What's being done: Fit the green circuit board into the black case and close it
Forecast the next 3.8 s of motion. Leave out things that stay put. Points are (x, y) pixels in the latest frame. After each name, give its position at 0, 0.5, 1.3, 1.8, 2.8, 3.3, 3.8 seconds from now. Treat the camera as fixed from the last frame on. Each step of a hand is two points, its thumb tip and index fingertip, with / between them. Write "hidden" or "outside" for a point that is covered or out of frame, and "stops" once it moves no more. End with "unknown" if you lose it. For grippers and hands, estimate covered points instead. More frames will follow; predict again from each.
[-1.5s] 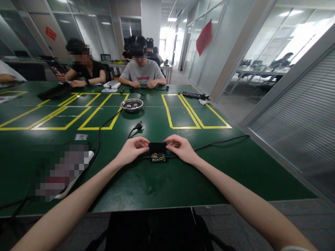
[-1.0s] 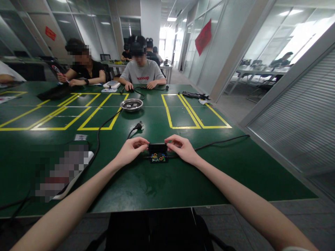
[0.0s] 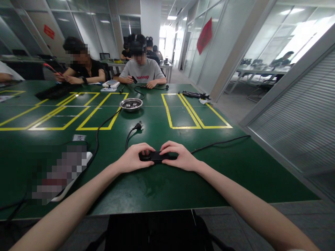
black plastic case lid: (158, 156) (157, 157) (159, 156) (160, 156) (158, 153) (157, 152) (175, 135)
black plastic case base: (158, 160) (157, 161) (159, 160) (160, 159) (158, 157) (157, 156) (174, 138)
left hand: (153, 163)/(155, 154) (151, 163)/(153, 156) (160, 162)/(156, 155) (159, 161)/(157, 155) (159, 159)/(155, 154) (158, 159)/(155, 154) (154, 151)/(156, 140)
right hand: (162, 161)/(160, 157) (161, 163)/(158, 159) (158, 162)/(155, 155) (162, 162)/(158, 154) (161, 162)/(155, 151) (161, 158)/(157, 151) (173, 140)/(170, 128)

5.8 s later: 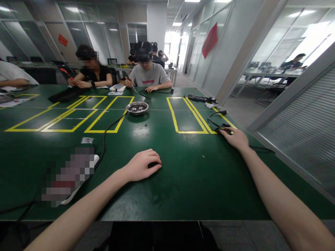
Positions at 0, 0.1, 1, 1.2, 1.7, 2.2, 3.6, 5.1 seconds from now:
green circuit board with black power cord: hidden (220, 131) (165, 160) (164, 159) (162, 157) (164, 156) (165, 158) (165, 166)
black plastic case lid: hidden (224, 131) (166, 151) (166, 149) (162, 148) stops
black plastic case base: hidden (219, 133) (169, 171) (167, 168) stops
left hand: (161, 166)/(161, 168) (161, 166)/(161, 168) (158, 159)/(158, 161) (157, 158)/(156, 160) (155, 158)/(158, 155) (150, 158)/(151, 157) (151, 159)/(150, 160) (153, 168)/(149, 169)

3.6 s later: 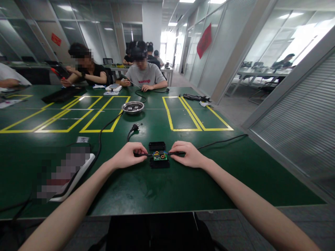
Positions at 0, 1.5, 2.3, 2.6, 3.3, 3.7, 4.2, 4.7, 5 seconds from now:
green circuit board with black power cord: (160, 155) (160, 163) (159, 160) stops
black plastic case lid: (157, 146) (157, 146) (157, 146) (157, 146) (157, 146) (156, 148) (156, 148) (158, 152) (158, 153)
left hand: (146, 157)/(146, 157) (149, 165)/(144, 166) (148, 161)/(148, 161) (147, 160)/(143, 163) (149, 155)/(144, 157) (132, 145)/(116, 137) (148, 154)/(137, 138) (155, 164)/(156, 140) (155, 164)/(158, 152)
right hand: (171, 155)/(168, 157) (169, 159)/(170, 163) (168, 158)/(168, 161) (166, 157)/(168, 161) (165, 155)/(160, 148) (166, 155)/(161, 151) (166, 155)/(162, 152) (167, 155)/(161, 148) (166, 155)/(160, 149)

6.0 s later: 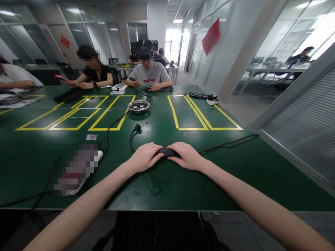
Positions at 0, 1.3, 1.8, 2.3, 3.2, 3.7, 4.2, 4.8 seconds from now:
green circuit board with black power cord: hidden hidden hidden hidden (217, 125) (220, 125) (216, 127) (170, 158)
black plastic case lid: (166, 151) (173, 153) (166, 153) (220, 117) (220, 121) (224, 124) (220, 127) (168, 151)
black plastic case base: (166, 155) (173, 156) (166, 156) (218, 119) (216, 127) (218, 127) (213, 129) (171, 167)
left hand: (164, 155)/(163, 151) (168, 160)/(169, 147) (164, 158)/(168, 142) (156, 149)/(159, 150) (156, 150)/(159, 151) (156, 150)/(160, 146) (155, 150)/(159, 148) (162, 157)/(163, 157)
right hand: (167, 158)/(166, 153) (173, 144)/(180, 159) (168, 158)/(162, 148) (215, 117)/(216, 114) (220, 124)/(219, 122) (216, 125)/(222, 121) (213, 129)/(214, 127) (172, 163)/(167, 158)

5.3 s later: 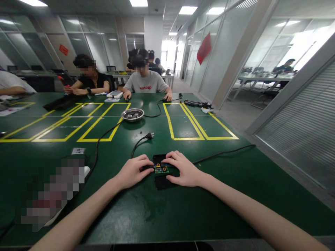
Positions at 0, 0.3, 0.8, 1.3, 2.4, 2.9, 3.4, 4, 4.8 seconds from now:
black plastic case lid: (160, 158) (159, 156) (159, 156) (159, 156) (159, 156) (160, 157) (162, 163) (163, 162) (164, 170)
left hand: (153, 169)/(154, 168) (149, 166)/(152, 166) (150, 167)/(151, 168) (148, 173)/(147, 177) (151, 172)/(148, 177) (154, 185)/(157, 161) (153, 180)/(157, 163) (153, 180)/(158, 159) (156, 176)/(159, 169)
right hand: (167, 178)/(161, 164) (164, 172)/(157, 162) (171, 165)/(172, 164) (174, 175)/(178, 177) (170, 172)/(175, 175) (168, 166)/(164, 156) (170, 164)/(166, 161) (170, 164)/(167, 160) (167, 181)/(163, 171)

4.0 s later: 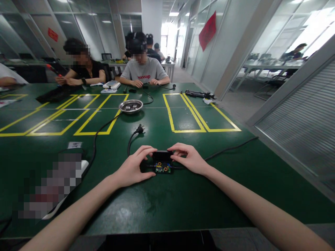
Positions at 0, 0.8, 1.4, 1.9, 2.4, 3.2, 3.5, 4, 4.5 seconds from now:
black plastic case lid: (163, 156) (163, 164) (158, 164) (160, 165) (160, 163) (162, 164) (163, 172) (211, 114) (217, 126)
black plastic case base: (163, 172) (163, 170) (158, 170) (160, 169) (160, 168) (162, 169) (163, 177) (209, 117) (216, 128)
left hand: (153, 173)/(157, 152) (155, 169)/(159, 162) (161, 171)/(159, 162) (160, 170)/(154, 165) (162, 174)/(163, 157) (160, 170)/(157, 162) (162, 179)/(159, 168) (157, 169)/(160, 168) (155, 166)/(158, 167)
right hand: (170, 157)/(166, 153) (167, 174)/(163, 164) (164, 172)/(159, 164) (160, 170)/(159, 164) (164, 159)/(160, 160) (162, 173)/(161, 162) (165, 183)/(163, 171) (211, 113)/(216, 120) (214, 129)/(218, 126)

